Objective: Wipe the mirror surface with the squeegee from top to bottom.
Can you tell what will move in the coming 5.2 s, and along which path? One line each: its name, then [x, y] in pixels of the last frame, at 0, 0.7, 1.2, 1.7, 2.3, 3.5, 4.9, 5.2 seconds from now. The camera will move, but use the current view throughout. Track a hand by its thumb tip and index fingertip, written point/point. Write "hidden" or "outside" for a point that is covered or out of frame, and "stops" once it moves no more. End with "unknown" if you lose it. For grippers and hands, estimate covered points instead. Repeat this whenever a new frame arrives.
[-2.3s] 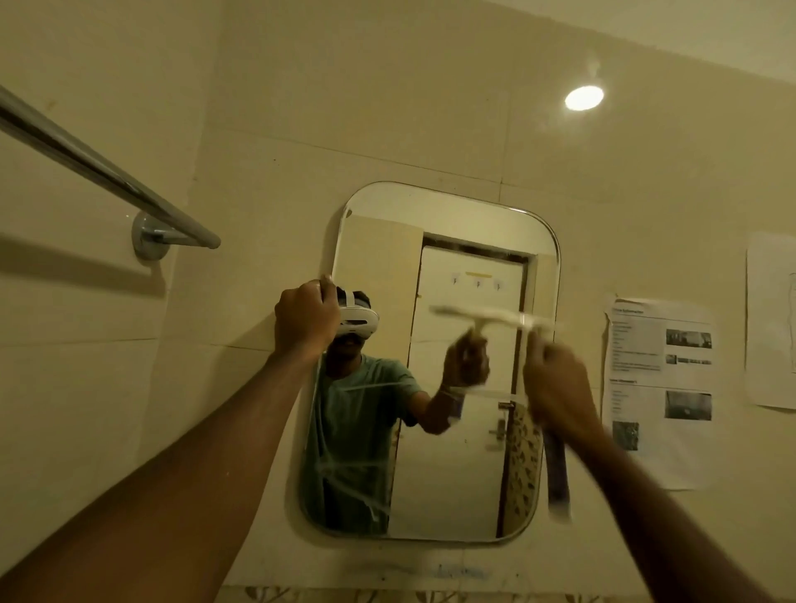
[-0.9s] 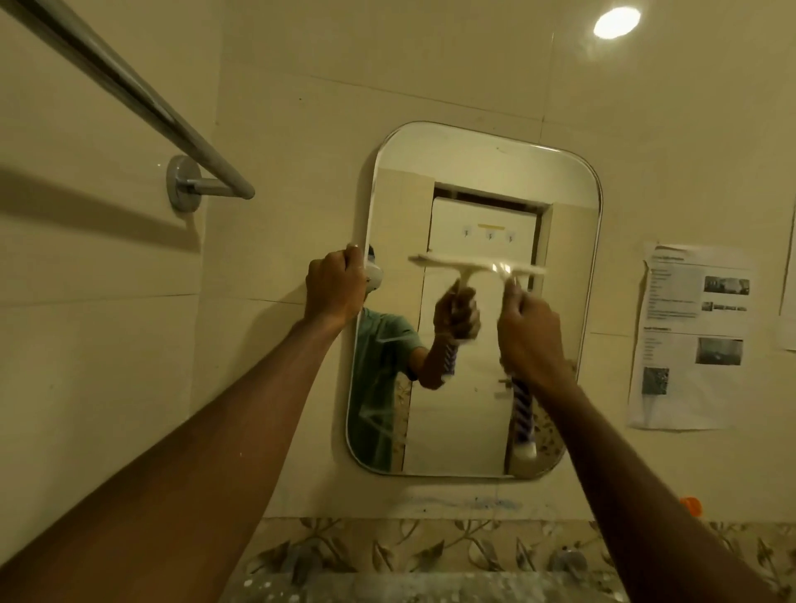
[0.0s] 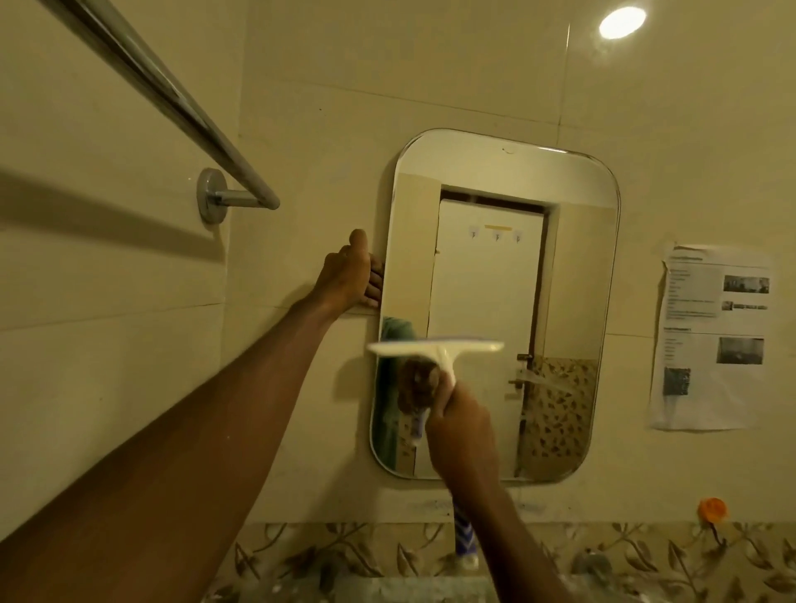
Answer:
white squeegee with blue striped handle: [448, 385] [493, 442] [564, 454] [582, 430] [516, 421] [436, 487] [588, 458] [564, 470]
left hand: [360, 237]/[384, 273] [377, 294]/[378, 320] [377, 308]/[375, 332] [375, 309]/[376, 337] [374, 310]/[377, 342] [365, 297]/[375, 338] [375, 316]/[380, 339] [372, 307]/[373, 333]
right hand: [435, 380]/[424, 399] [488, 439]/[471, 465] [562, 439]/[540, 463] [581, 420]/[561, 447] [513, 409]/[494, 438] [432, 488]/[423, 516] [588, 438]/[566, 469] [565, 457]/[547, 496]

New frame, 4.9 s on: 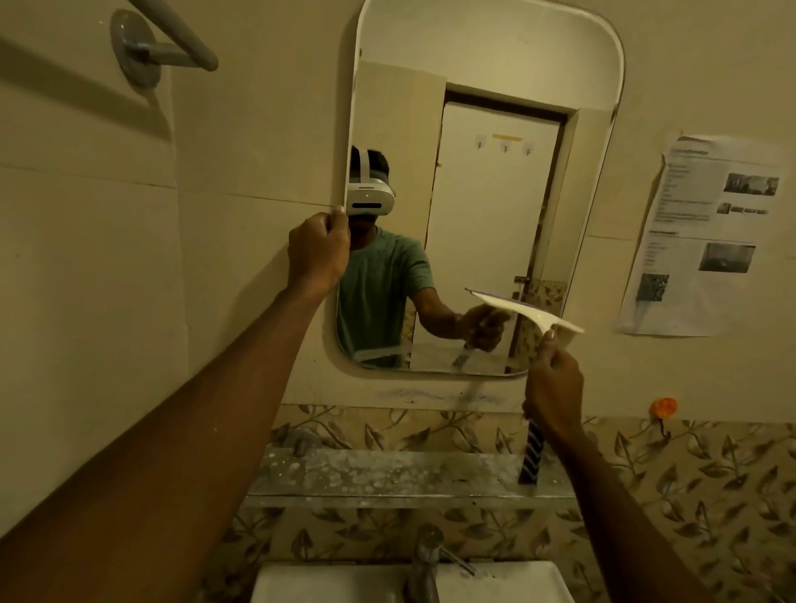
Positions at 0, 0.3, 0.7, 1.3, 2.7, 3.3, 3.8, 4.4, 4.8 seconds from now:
white squeegee with blue striped handle: [545, 351] [520, 360] [553, 151] [565, 173] [599, 201] [577, 253] [586, 239] [561, 70] [498, 225]
left hand: [338, 204]/[346, 232] [335, 195]/[341, 227] [338, 78]/[344, 122] [352, 52]/[355, 97] [351, 56]/[362, 114] [345, 75]/[357, 117] [350, 76]/[357, 116] [326, 68]/[347, 120] [326, 71]/[350, 125]
right hand: [547, 332]/[523, 360] [522, 348]/[501, 383] [559, 112]/[534, 164] [567, 146]/[545, 196] [596, 173]/[574, 225] [573, 240]/[545, 274] [588, 217]/[558, 257] [563, 9]/[537, 70] [498, 196]/[479, 239]

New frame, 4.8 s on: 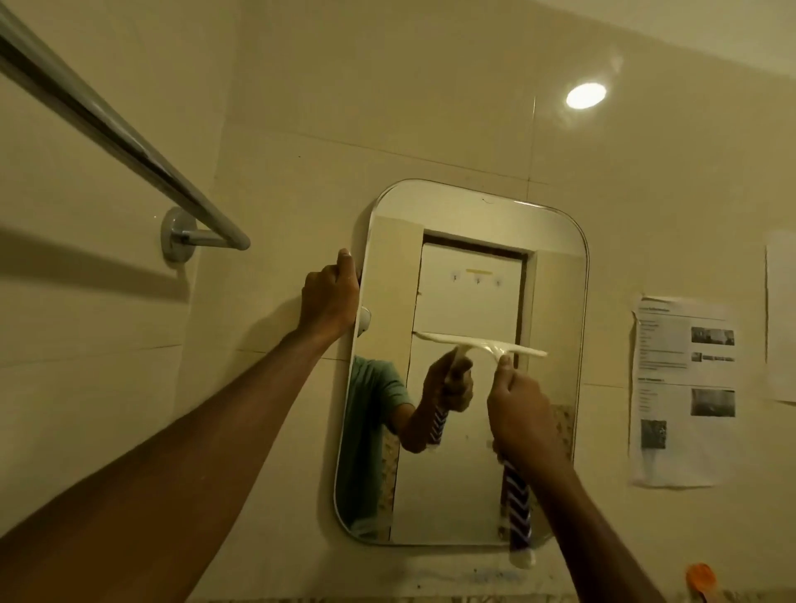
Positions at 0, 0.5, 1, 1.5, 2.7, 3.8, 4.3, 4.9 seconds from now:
white squeegee with blue striped handle: [504, 383] [466, 313] [443, 350] [474, 414] [554, 436] [556, 505] [497, 471] [449, 506]
left hand: [343, 250]/[361, 289] [330, 238]/[362, 280] [333, 250]/[361, 282] [349, 309]/[355, 339] [336, 347]/[351, 372] [331, 361]/[349, 375] [333, 361]/[352, 373] [334, 362]/[348, 382]
right hand: [501, 356]/[486, 396] [459, 285]/[444, 320] [439, 324]/[421, 358] [474, 400]/[457, 442] [554, 420]/[532, 454] [556, 488]/[532, 522] [497, 451]/[469, 495] [450, 490]/[424, 538]

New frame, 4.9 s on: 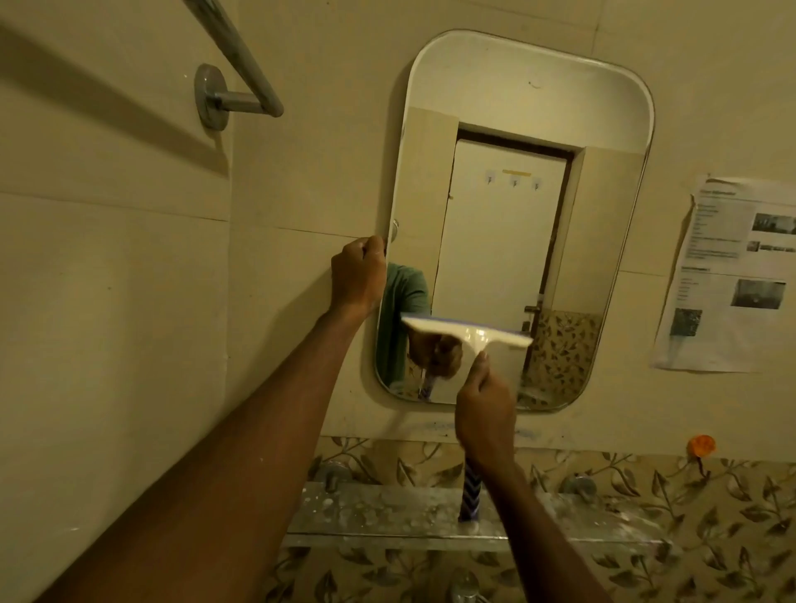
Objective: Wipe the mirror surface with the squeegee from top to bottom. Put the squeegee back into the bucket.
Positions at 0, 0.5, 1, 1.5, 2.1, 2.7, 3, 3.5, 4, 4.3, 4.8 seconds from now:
white squeegee with blue striped handle: [479, 367] [451, 359] [454, 354] [467, 411] [482, 430] [506, 426] [473, 421] [541, 430] [499, 427] [566, 448] [619, 482]
left hand: [373, 240]/[385, 261] [376, 238]/[384, 266] [378, 242]/[386, 270] [375, 261]/[384, 288] [378, 265]/[386, 287] [373, 295]/[383, 310] [373, 306]/[379, 320] [374, 311]/[370, 323] [371, 316]/[370, 327] [376, 319]/[371, 327] [440, 374]/[414, 354]
right hand: [481, 354]/[455, 391] [449, 351]/[430, 379] [450, 346]/[433, 378] [460, 420]/[462, 442] [474, 425]/[491, 447] [501, 409]/[521, 437] [472, 404]/[489, 435] [535, 417]/[549, 444] [495, 414]/[510, 441] [567, 434]/[585, 460] [618, 469]/[619, 479]

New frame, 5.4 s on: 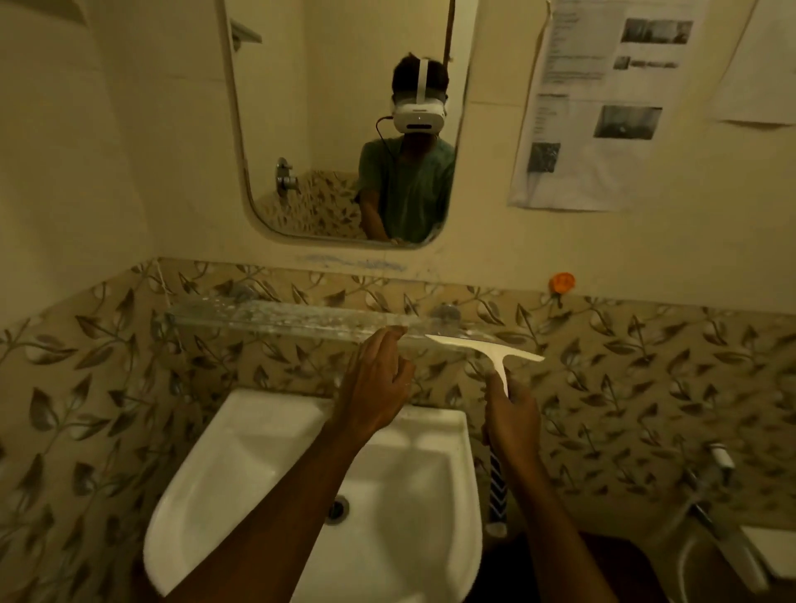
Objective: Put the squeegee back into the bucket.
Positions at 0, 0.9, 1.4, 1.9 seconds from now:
white squeegee with blue striped handle: [502, 383] outside outside outside
left hand: [408, 357]/[406, 328] [647, 592]/[615, 544] [603, 594]/[588, 560] outside/[592, 573]
right hand: [493, 371]/[481, 386] [722, 596]/outside [632, 588]/[629, 602] [635, 587]/[637, 601]

